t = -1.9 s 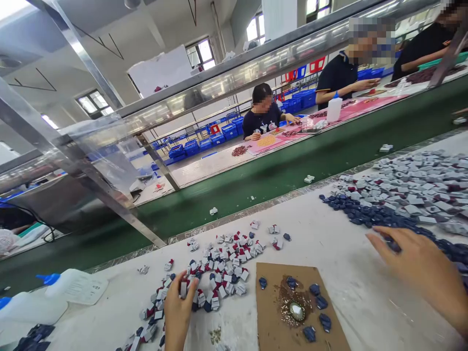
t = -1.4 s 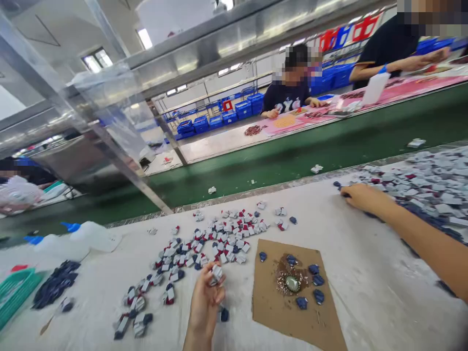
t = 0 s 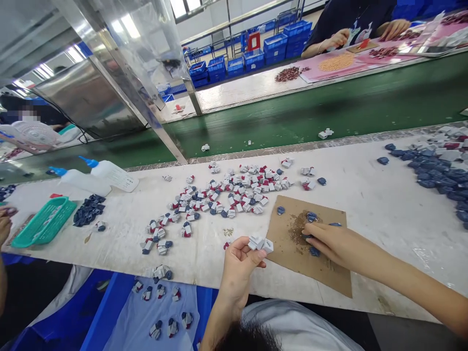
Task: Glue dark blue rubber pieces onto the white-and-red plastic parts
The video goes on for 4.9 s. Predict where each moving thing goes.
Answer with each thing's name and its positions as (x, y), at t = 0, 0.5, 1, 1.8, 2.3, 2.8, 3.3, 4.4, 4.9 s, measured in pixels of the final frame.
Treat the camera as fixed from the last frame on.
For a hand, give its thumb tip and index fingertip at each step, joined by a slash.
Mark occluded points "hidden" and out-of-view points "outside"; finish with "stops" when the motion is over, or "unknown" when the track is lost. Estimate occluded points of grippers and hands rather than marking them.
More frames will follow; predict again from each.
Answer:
white-and-red plastic part: (260, 245) (273, 259) (294, 271) (205, 230) stops
dark blue rubber piece: (308, 237) (296, 258) (310, 274) (210, 233) stops
white-and-red plastic part: hidden hidden hidden hidden hidden (154, 200) (243, 248) (259, 251) (246, 254)
dark blue rubber piece: hidden hidden hidden hidden hidden hidden (418, 201) (316, 229) (310, 228)
left hand: (268, 249)/(259, 242) (287, 272)/(271, 258) (306, 283)/(286, 269) (170, 177)/(167, 172) unknown
right hand: (305, 234)/(316, 243) (296, 264)/(292, 261) (300, 243)/(286, 253) unknown

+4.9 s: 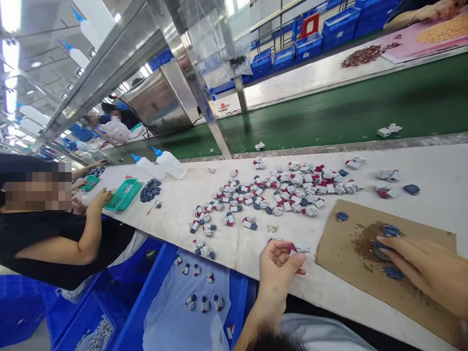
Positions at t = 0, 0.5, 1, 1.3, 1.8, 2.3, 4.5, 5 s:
white-and-red plastic part: (300, 251) (297, 246) (309, 251) (313, 254) (323, 263) (332, 277) hidden hidden
dark blue rubber piece: (389, 242) (380, 240) (354, 266) (344, 268) (348, 276) (341, 292) hidden hidden
white-and-red plastic part: hidden hidden hidden hidden hidden hidden (197, 149) (195, 160)
left hand: (307, 252)/(292, 247) (304, 252)/(288, 242) (322, 261)/(302, 241) (326, 264)/(313, 247) (333, 272)/(322, 253) (320, 262)/(325, 268) (203, 146)/(199, 144) (195, 154)/(200, 161)

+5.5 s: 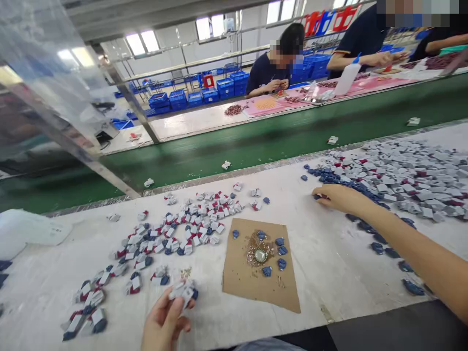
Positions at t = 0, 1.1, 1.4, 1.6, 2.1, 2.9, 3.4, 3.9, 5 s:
white-and-red plastic part: hidden (217, 303) (222, 318) (222, 326) (231, 325) hidden hidden hidden hidden
dark blue rubber piece: (319, 196) (255, 262) (239, 312) (233, 318) (244, 317) hidden hidden hidden hidden
white-and-red plastic part: hidden hidden hidden hidden hidden hidden (92, 190) (75, 246) (215, 291)
dark blue rubber piece: hidden hidden hidden hidden hidden hidden hidden (304, 174) (263, 248)
right hand: (312, 195)/(316, 196) (250, 264)/(265, 270) (232, 310)/(251, 315) (226, 315)/(249, 322) (220, 270)/(210, 286) unknown

